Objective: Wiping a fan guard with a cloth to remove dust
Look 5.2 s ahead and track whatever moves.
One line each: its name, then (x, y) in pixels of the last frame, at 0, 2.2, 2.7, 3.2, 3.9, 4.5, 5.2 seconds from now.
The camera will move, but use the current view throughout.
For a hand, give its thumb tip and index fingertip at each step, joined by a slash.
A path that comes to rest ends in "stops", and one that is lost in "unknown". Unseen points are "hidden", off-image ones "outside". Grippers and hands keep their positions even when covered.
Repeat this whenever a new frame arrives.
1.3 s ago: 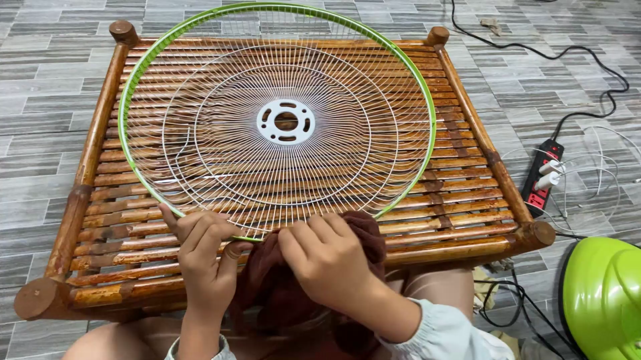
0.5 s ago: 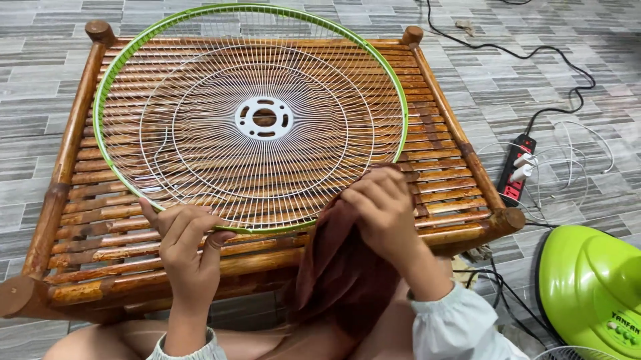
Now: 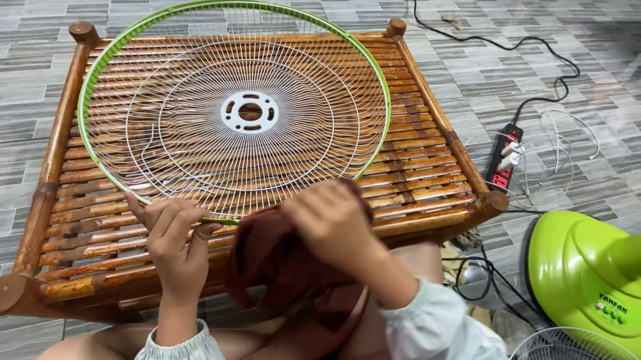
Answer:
dark brown cloth: (292, 262) (323, 241) (322, 241) (319, 241) (319, 241) (315, 242) (315, 237)
right hand: (290, 213)/(286, 201) (328, 194)/(325, 187) (328, 194)/(327, 186) (328, 196)/(325, 186) (327, 194)/(327, 187) stops

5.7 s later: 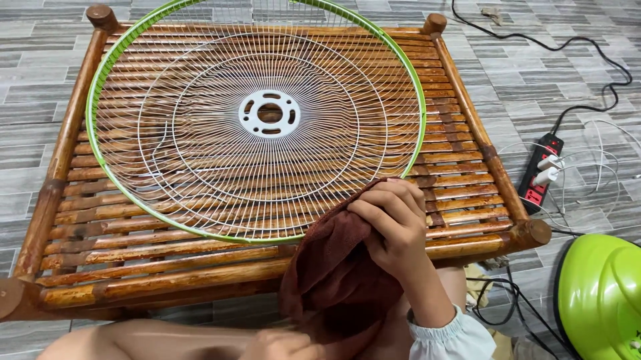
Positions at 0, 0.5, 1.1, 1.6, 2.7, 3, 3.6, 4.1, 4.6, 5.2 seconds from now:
white wire fan guard with green rim: (265, 115) (271, 109) (271, 108) (276, 111) (275, 110) (273, 110) (272, 110) (275, 115) (282, 114) (295, 110)
dark brown cloth: (339, 266) (341, 262) (345, 269) (370, 268) (347, 282) (332, 278) (377, 256) (331, 273) (355, 269) (304, 280)
left hand: (313, 355)/(317, 351) (296, 227)/(286, 222) (297, 231)/(287, 232) (292, 231)/(283, 238) (295, 232)/(283, 234) (290, 234)/(281, 234) (292, 234)/(281, 238) (283, 242)/(281, 222) (264, 227)/(265, 232) (256, 217)/(255, 222)
right hand: (351, 220)/(349, 207) (341, 214)/(343, 203) (338, 219)/(341, 215) (358, 218)/(356, 211) (320, 229)/(322, 219) (313, 231)/(311, 220) (393, 191)/(386, 179) (317, 239)/(317, 219) (372, 215)/(370, 207) (265, 227)/(290, 224)

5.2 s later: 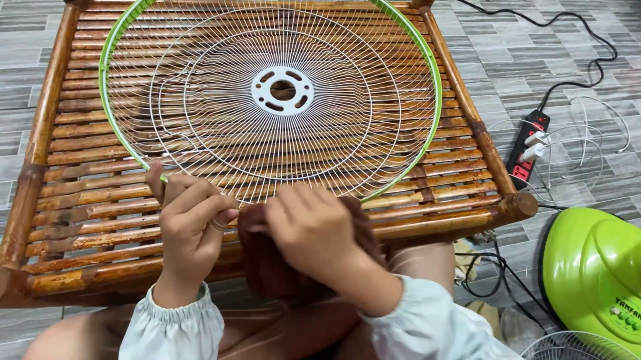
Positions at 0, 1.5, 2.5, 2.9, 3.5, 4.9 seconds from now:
white wire fan guard with green rim: (278, 91) (284, 91) (270, 78) (261, 71) stops
dark brown cloth: (292, 265) (365, 251) (485, 135) (444, 154) (386, 182) (423, 177)
left hand: (242, 203)/(241, 208) (239, 201)/(243, 206) (228, 174)/(222, 183) (214, 161)/(213, 170) (258, 181)/(258, 170) (263, 184)/(255, 190)
right hand: (251, 213)/(277, 210) (369, 179)/(391, 183) (619, 39)/(558, 64) unknown

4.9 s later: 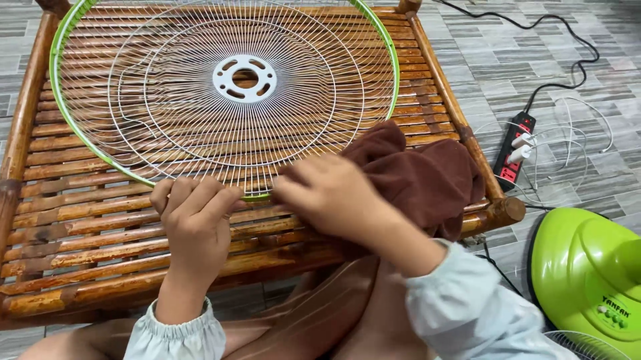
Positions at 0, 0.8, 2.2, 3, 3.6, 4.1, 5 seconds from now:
white wire fan guard with green rim: (240, 79) (243, 81) (234, 94) (237, 87) (228, 91) (232, 83) (247, 103)
dark brown cloth: (411, 182) (431, 177) (433, 189) (432, 172) (421, 161) (429, 165) (441, 176)
left hand: (248, 193)/(240, 199) (245, 193)/(238, 202) (244, 209)/(243, 213) (265, 212)/(267, 215) (267, 237)/(273, 244) (270, 248)/(278, 252) (256, 228)/(265, 239)
right hand: (278, 198)/(278, 180) (317, 191)/(320, 170) (351, 179)/(339, 167) (351, 197)/(345, 191) (350, 220)/(335, 205) (353, 227)/(342, 212) (349, 215)/(348, 214)

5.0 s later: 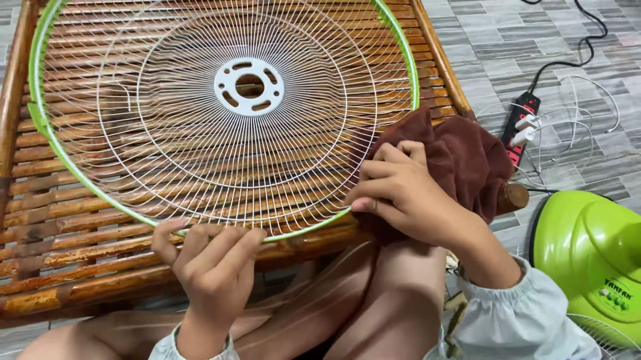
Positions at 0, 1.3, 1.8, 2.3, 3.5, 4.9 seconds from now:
white wire fan guard with green rim: (242, 88) (259, 85) (250, 78) (254, 88) (233, 88) (236, 92)
dark brown cloth: (449, 168) (436, 194) (445, 165) (444, 170) (446, 184) (437, 190)
left hand: (254, 223)/(263, 233) (307, 230)/(301, 227) (306, 240)/(304, 229) (297, 228)/(290, 220) (253, 226)/(226, 224) (240, 209)/(228, 231)
right hand: (351, 208)/(349, 206) (339, 203)/(344, 208) (341, 212)/(345, 213) (354, 215)/(342, 150) (292, 222)/(293, 194) (290, 225)/(300, 197)

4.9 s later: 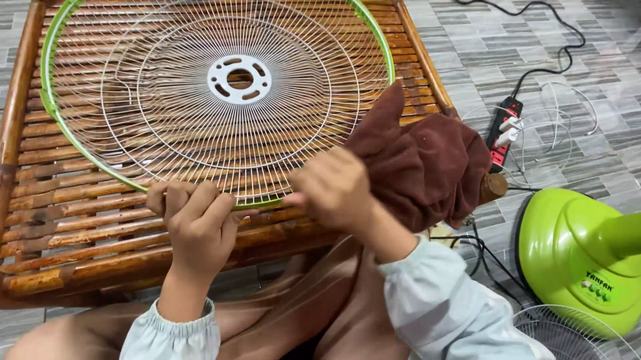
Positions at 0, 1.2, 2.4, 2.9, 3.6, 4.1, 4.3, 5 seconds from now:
left hand: (239, 190)/(228, 211) (278, 284)/(269, 297) (280, 291)/(272, 298) (282, 293)/(267, 298) (266, 233)/(259, 218) (246, 186)/(241, 198) (247, 192)/(240, 202) (261, 210)/(237, 215)
right hand: (285, 200)/(295, 178) (320, 156)/(325, 159) (325, 154)/(330, 162) (328, 153)/(330, 160) (319, 160)/(321, 161) (256, 185)/(273, 182) (262, 202)/(278, 182) (285, 183)/(291, 179)

